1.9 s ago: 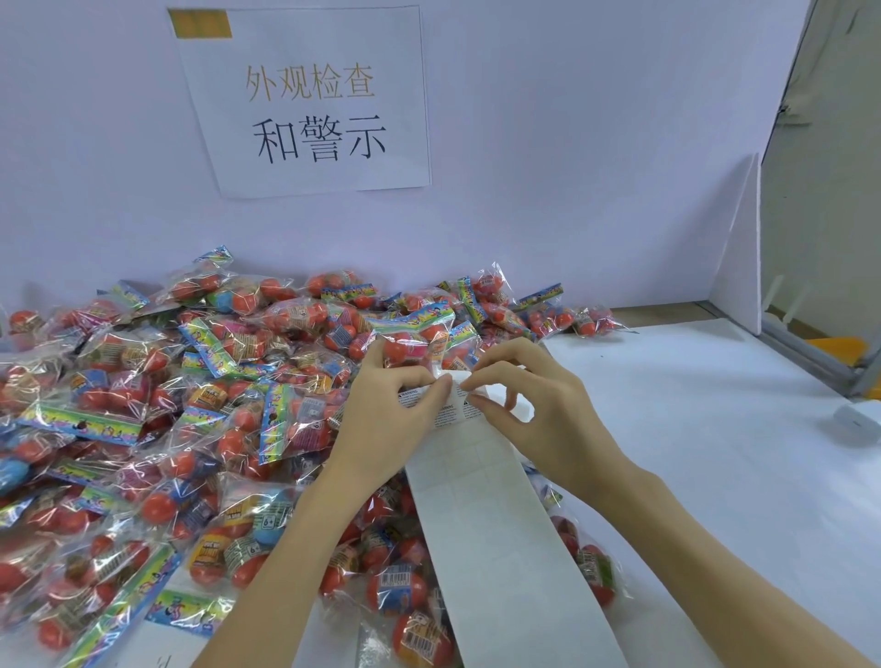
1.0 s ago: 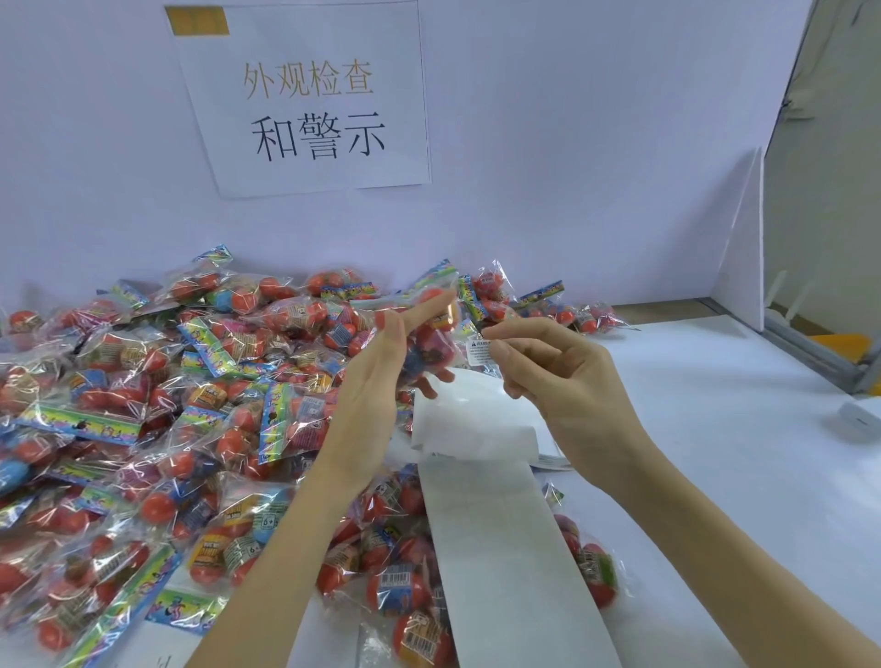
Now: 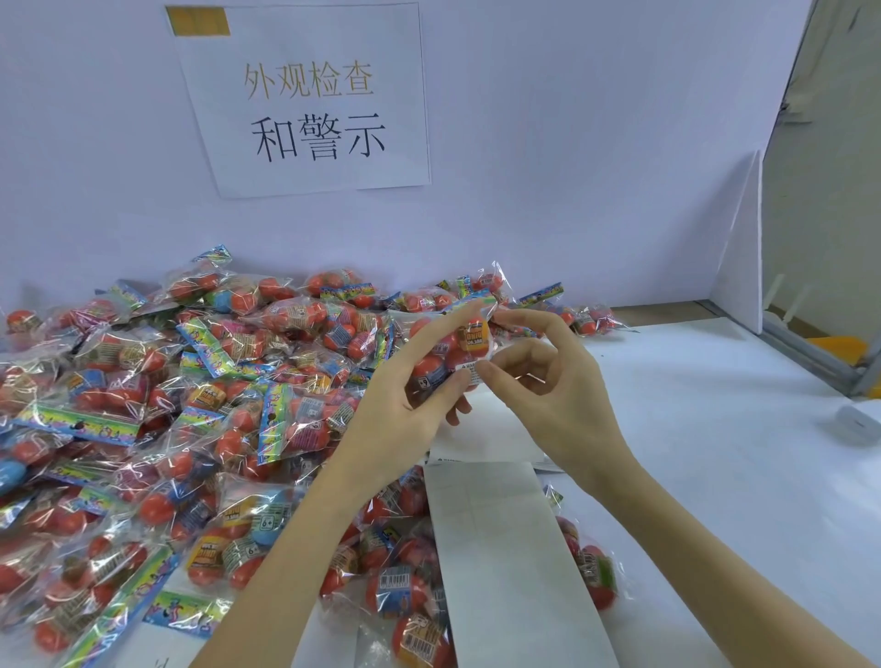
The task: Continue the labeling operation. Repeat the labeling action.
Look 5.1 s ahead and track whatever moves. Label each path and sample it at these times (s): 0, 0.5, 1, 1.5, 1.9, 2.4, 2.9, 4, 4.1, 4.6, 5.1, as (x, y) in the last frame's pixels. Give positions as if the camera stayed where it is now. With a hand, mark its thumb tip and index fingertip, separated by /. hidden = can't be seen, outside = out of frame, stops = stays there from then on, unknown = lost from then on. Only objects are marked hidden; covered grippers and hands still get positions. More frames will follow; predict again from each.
clear bag of toy eggs: (452, 347) (450, 348) (449, 352) (445, 370) (450, 375) (822, 330) (822, 330) hidden hidden hidden hidden
clear bag of toy eggs: hidden hidden hidden hidden hidden hidden (398, 399) (392, 337) (394, 335) (459, 373) (452, 382)
long white label backing strip: (497, 523) (497, 523) (497, 523) (497, 523) (497, 523) (497, 523) (497, 523) (510, 508) (511, 509) (519, 516) (519, 516)
small white warning label: (471, 372) (468, 367) (468, 373) (461, 402) (463, 408) hidden hidden hidden hidden hidden hidden
left hand: (465, 368)/(474, 300) (463, 363)/(445, 327) (437, 335)/(440, 356) (414, 331)/(426, 342) (424, 327)/(440, 333) (386, 373)/(401, 354) (394, 415)/(399, 375) (381, 326)/(385, 326) (375, 320)/(376, 333) (434, 340)/(431, 335) (411, 333)/(408, 355)
right hand: (477, 365)/(496, 321) (499, 350)/(471, 362) (497, 366)/(477, 348) (464, 379)/(473, 406) (458, 388)/(455, 397) (630, 267)/(559, 250) (472, 386)/(443, 409) (481, 402)/(460, 395) (485, 400)/(461, 392) (496, 348)/(490, 363) (505, 349)/(482, 360)

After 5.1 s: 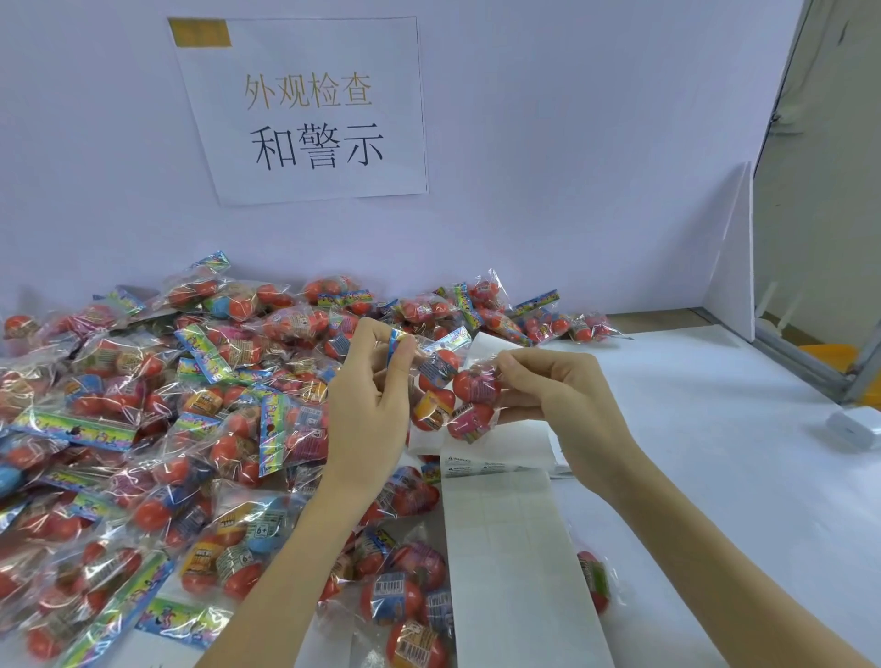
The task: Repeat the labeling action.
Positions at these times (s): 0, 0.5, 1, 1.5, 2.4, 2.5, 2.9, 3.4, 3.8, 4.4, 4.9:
clear bag of toy eggs: (447, 388) (444, 355) (452, 345) (463, 407) (441, 412) (442, 412) (452, 367) (455, 401) (436, 371) (458, 379) (443, 355)
left hand: (407, 340)/(404, 362) (404, 329)/(401, 334) (404, 358)/(413, 370) (447, 356)/(458, 356) (415, 337)/(416, 378) (415, 339)/(418, 372) (387, 351)/(393, 341) (411, 340)/(429, 369) (374, 325)/(394, 374) (435, 353)/(439, 358) (412, 333)/(422, 343)
right hand: (500, 356)/(477, 367) (472, 377)/(468, 361) (487, 380)/(472, 344) (515, 385)/(473, 355) (491, 357)/(480, 382) (492, 360)/(481, 385) (486, 365)/(473, 391) (499, 352)/(503, 404) (469, 393)/(466, 365) (510, 347)/(494, 342) (485, 372)/(493, 398)

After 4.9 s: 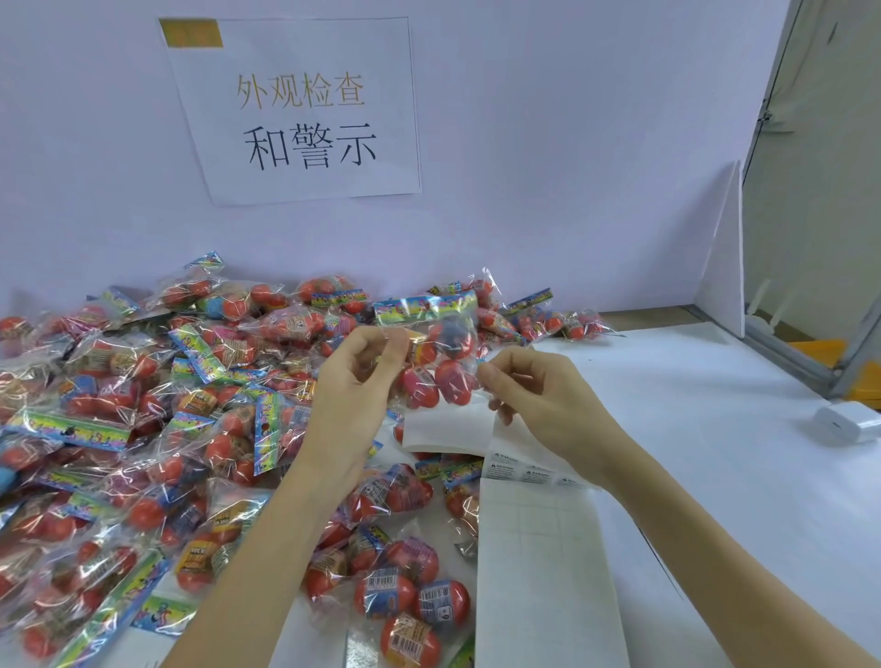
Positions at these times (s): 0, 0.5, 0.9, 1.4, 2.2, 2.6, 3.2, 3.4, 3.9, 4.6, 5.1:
clear bag of toy eggs: (435, 353) (450, 356) (510, 472) (453, 401) (398, 343) (417, 351) (414, 351) (421, 353) (417, 355) (410, 358) (415, 342)
long white label backing strip: (541, 523) (541, 523) (537, 530) (510, 516) (502, 514) (503, 512) (498, 513) stops
small white warning label: hidden hidden hidden hidden hidden hidden hidden hidden (455, 414) (440, 416) (472, 362)
left hand: (404, 332)/(415, 341) (466, 389)/(443, 335) (510, 497)/(515, 451) (454, 419)/(451, 395) (408, 369)/(435, 363) (453, 406)/(444, 407) (445, 403)/(447, 406) (445, 403)/(447, 409) (438, 397)/(439, 413) (434, 388)/(444, 408) (442, 380)/(435, 318)
right hand: (477, 369)/(485, 395) (521, 336)/(490, 359) (552, 320)/(509, 353) (516, 354)/(502, 365) (485, 410)/(489, 407) (481, 407)/(480, 412) (485, 410)/(464, 403) (483, 409)/(466, 400) (483, 412)/(465, 400) (449, 425)/(447, 423) (481, 361)/(482, 362)

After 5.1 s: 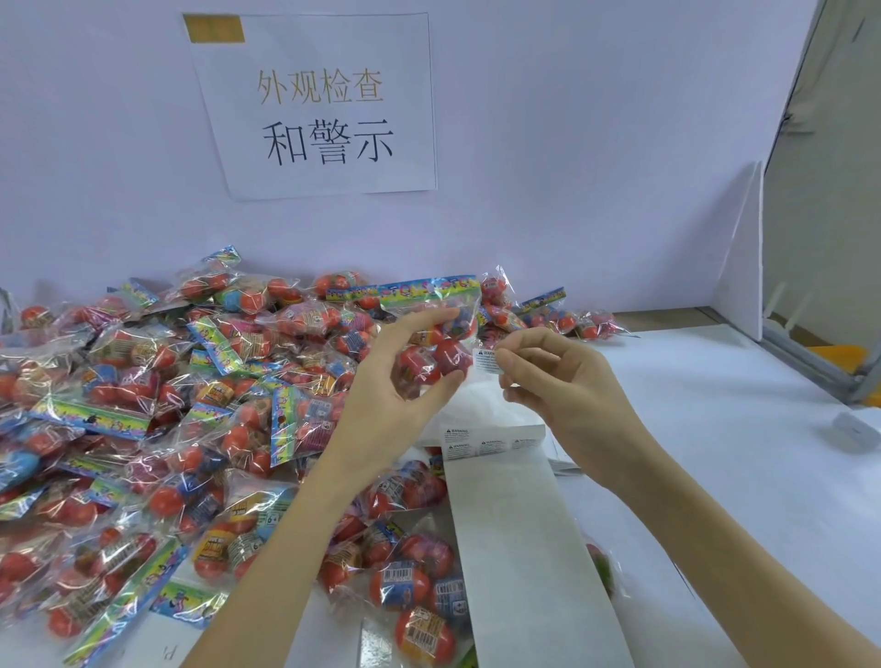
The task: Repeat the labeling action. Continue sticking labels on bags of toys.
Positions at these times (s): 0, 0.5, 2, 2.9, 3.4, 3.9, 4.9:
clear bag of toy eggs: (432, 339) (452, 346) (473, 345) hidden hidden hidden hidden
clear bag of toy eggs: (306, 426) (306, 426) (306, 426) (306, 426) (287, 415) (419, 351) (509, 382)
small white warning label: (489, 359) (480, 375) (478, 382) hidden hidden hidden hidden
left hand: (458, 376)/(453, 315) (480, 394)/(477, 326) (475, 374)/(451, 323) (393, 392)/(407, 366) (373, 425)/(366, 380) (388, 319)/(400, 295) (450, 362)/(453, 353)
right hand: (499, 359)/(499, 360) (492, 370)/(490, 367) (487, 370)/(477, 381) (560, 311)/(529, 301) (498, 364)/(472, 378) (486, 366)/(476, 353) (523, 333)/(502, 345)

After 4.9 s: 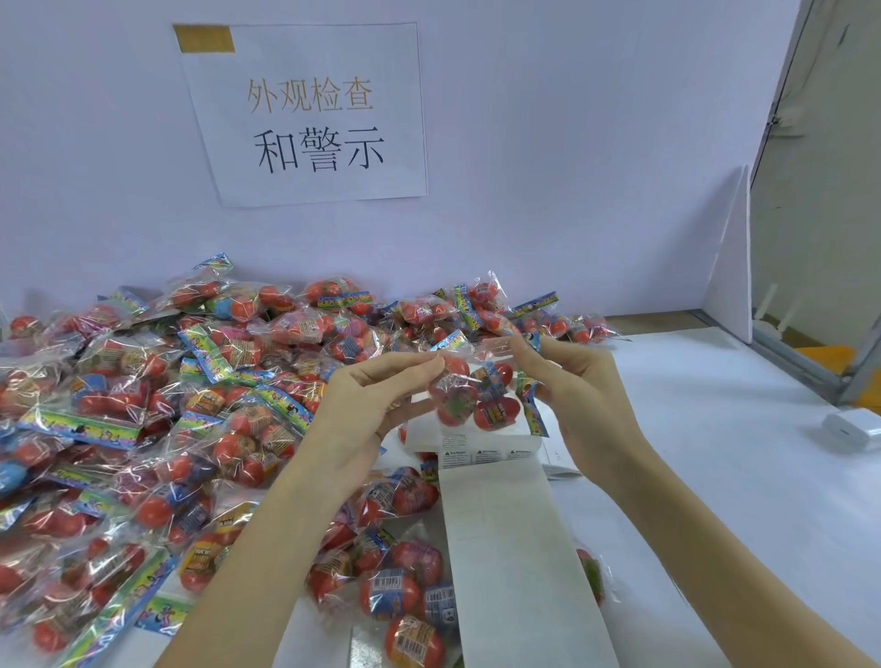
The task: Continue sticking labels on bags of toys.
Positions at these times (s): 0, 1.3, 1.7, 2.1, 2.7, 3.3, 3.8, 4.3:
clear bag of toy eggs: (482, 391) (460, 388) (459, 387) (448, 373) (446, 394) (445, 392) (456, 397) (474, 362)
left hand: (438, 369)/(442, 359) (442, 349)/(450, 372) (437, 354)/(445, 366) (416, 353)/(430, 341) (422, 337)/(429, 343) (414, 334)/(422, 339) (422, 338)/(429, 346) (445, 366)/(453, 354)
right hand: (511, 339)/(491, 351) (483, 363)/(475, 385) (508, 342)/(474, 364) (484, 365)/(472, 371) (500, 353)/(472, 380) (489, 357)/(474, 360) (489, 358)/(490, 377) (518, 328)/(487, 343)

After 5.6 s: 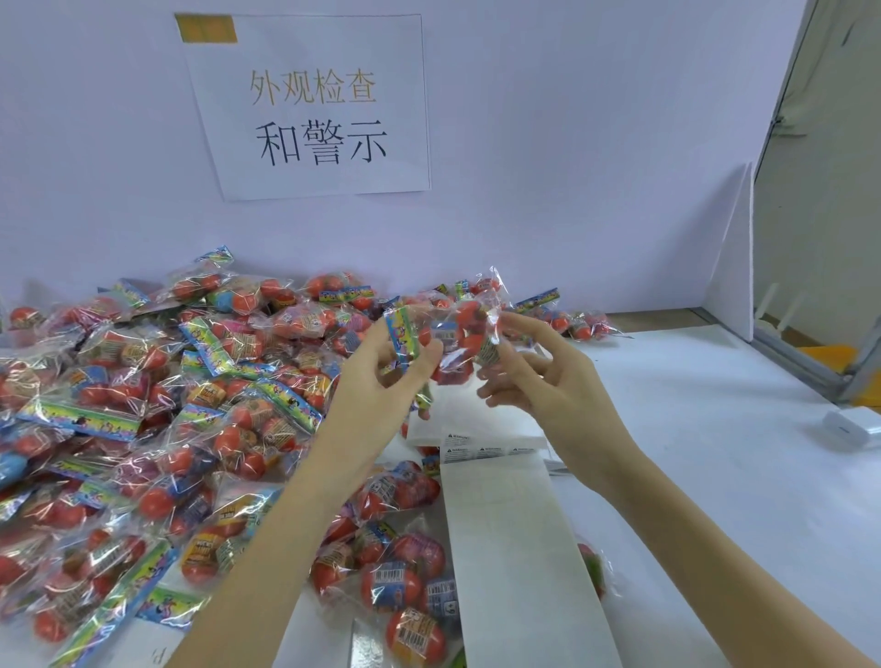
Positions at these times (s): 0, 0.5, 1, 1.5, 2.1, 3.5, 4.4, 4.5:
clear bag of toy eggs: (443, 344) (439, 340) (453, 332) (417, 334) (433, 354) (425, 344) (438, 354) (438, 354)
small white warning label: hidden hidden hidden (462, 422) (459, 416) (494, 363) (469, 382) (470, 383)
left hand: (436, 339)/(433, 323) (411, 338)/(431, 331) (449, 352)/(410, 272) (443, 384)/(449, 377) (438, 399)/(450, 411) (429, 374)/(433, 300) (466, 385)/(436, 304) (474, 382)/(437, 302)
right hand: (501, 342)/(495, 317) (499, 343)/(486, 320) (494, 344)/(473, 348) (479, 419)/(475, 410) (475, 417)/(465, 408) (506, 355)/(503, 320) (481, 377)/(481, 330) (481, 379)/(480, 330)

